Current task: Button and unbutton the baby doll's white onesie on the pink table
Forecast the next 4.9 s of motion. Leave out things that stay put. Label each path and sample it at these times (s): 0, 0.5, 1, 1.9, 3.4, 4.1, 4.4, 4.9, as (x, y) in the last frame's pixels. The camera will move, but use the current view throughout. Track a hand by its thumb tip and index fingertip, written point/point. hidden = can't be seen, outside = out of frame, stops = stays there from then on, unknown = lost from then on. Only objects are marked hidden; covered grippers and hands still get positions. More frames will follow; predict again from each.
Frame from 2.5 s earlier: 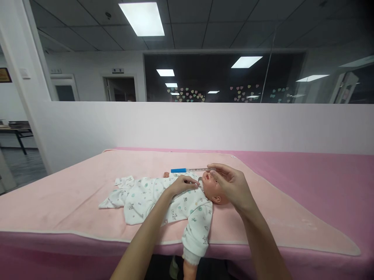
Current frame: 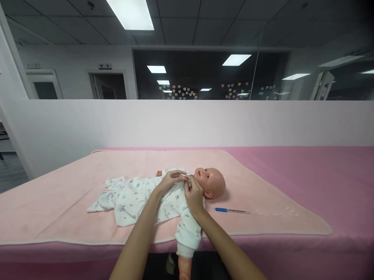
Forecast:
left hand: (185, 179)/(188, 174) (183, 181)/(186, 174) (182, 180)/(185, 174) (182, 182)/(186, 177) (166, 190)/(169, 190) (169, 193)/(171, 188) (168, 191)/(171, 190) (171, 192)/(172, 190)
right hand: (188, 182)/(184, 178) (186, 183)/(183, 176) (188, 183)/(183, 176) (186, 183)/(183, 182) (174, 189)/(171, 192) (177, 187)/(172, 185) stops

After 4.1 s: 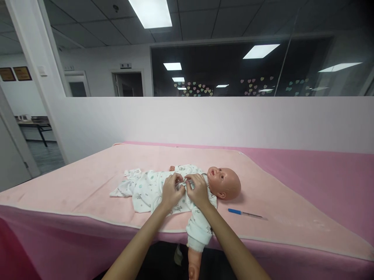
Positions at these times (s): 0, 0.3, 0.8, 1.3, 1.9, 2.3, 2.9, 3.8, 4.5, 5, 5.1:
left hand: (181, 186)/(183, 182) (180, 184)/(183, 184) (183, 186)/(184, 185) (179, 187)/(182, 185) (170, 193)/(171, 189) (164, 191)/(171, 188) (168, 195)/(172, 191) (170, 195)/(172, 194) (170, 191)/(172, 190) (168, 193)/(172, 191) (166, 191)/(170, 188)
right hand: (189, 182)/(185, 180) (189, 182)/(185, 179) (190, 182)/(185, 179) (188, 182)/(185, 181) (173, 189)/(174, 185) (176, 189)/(174, 190) (177, 189)/(177, 192) (177, 186)/(178, 189) (181, 187)/(179, 189) (206, 196)/(200, 192) (235, 207)/(230, 200)

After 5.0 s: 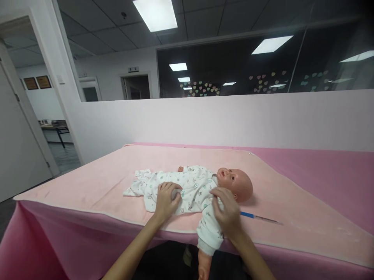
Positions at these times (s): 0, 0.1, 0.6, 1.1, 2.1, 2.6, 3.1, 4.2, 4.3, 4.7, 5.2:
thermometer with blue cap: (260, 218) (260, 218) (260, 218) (248, 201) (256, 150) (224, 181) hidden (252, 213) stops
left hand: (177, 193)/(182, 191) (175, 191)/(179, 187) (175, 190)/(178, 188) (174, 190)/(178, 189) (175, 190)/(178, 189) (174, 191)/(178, 189) (175, 189)/(178, 187) (210, 183)/(211, 183) (210, 184)/(211, 182) (207, 184)/(208, 180) (206, 181)/(208, 180)
right hand: (216, 197)/(210, 192) (247, 209)/(241, 202) (284, 218)/(284, 220) (248, 195)/(252, 201) (225, 163)/(217, 169) (224, 156)/(220, 176) (220, 207)/(234, 216) (240, 189)/(236, 187) (223, 183)/(218, 181) (209, 182)/(201, 176) (210, 182)/(205, 176)

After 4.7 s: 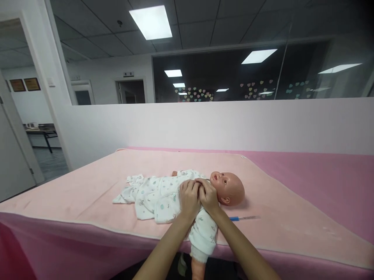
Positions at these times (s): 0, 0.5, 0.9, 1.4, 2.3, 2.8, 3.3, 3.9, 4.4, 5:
left hand: (201, 189)/(202, 186) (199, 186)/(201, 185) (199, 188)/(202, 183) (199, 187)/(201, 185) (186, 188)/(189, 187) (186, 187)/(189, 187) (187, 189)/(189, 187) (187, 188)/(188, 186) (171, 192)/(175, 190) (173, 194)/(178, 192)
right hand: (202, 187)/(195, 181) (204, 187)/(199, 182) (204, 185)/(201, 179) (204, 186)/(202, 178) (206, 187)/(198, 181) (191, 190)/(187, 187) (192, 188)/(191, 186) (192, 188)/(192, 191) stops

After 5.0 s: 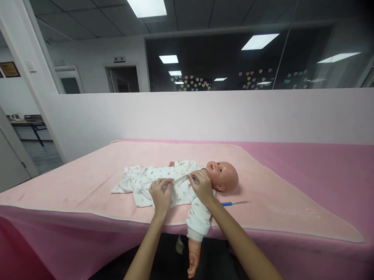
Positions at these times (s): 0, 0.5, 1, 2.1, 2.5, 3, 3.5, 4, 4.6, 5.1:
thermometer with blue cap: (236, 203) (236, 203) (236, 203) (236, 203) (236, 203) (236, 203) (234, 202) (197, 160) hidden hidden
left hand: (169, 183)/(174, 181) (172, 184)/(173, 178) (170, 182)/(172, 180) (169, 181)/(170, 178) (162, 186)/(166, 178) (187, 166)/(190, 162) (190, 167)/(188, 170) (189, 156)/(187, 155) (165, 169)/(167, 166) (184, 162)/(181, 160)
right hand: (190, 175)/(190, 179) (190, 175)/(190, 178) (190, 176)/(190, 178) (190, 175)/(189, 178) (191, 175)/(189, 177) (248, 202)/(242, 197) (251, 203)/(250, 208) (203, 158)/(201, 158) (199, 163)/(201, 167) (225, 159)/(220, 163)

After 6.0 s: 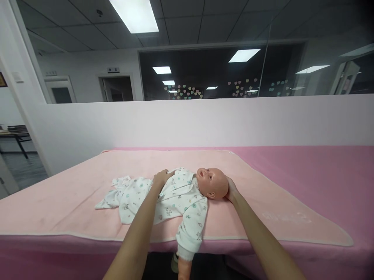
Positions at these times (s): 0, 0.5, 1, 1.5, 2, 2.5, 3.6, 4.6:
right hand: (218, 173)/(206, 175) (217, 174)/(208, 174) (218, 174)/(209, 174) (217, 174)/(208, 174) (218, 174)/(209, 174) (226, 172)/(217, 171) (226, 171)/(215, 171) (219, 172)/(210, 172)

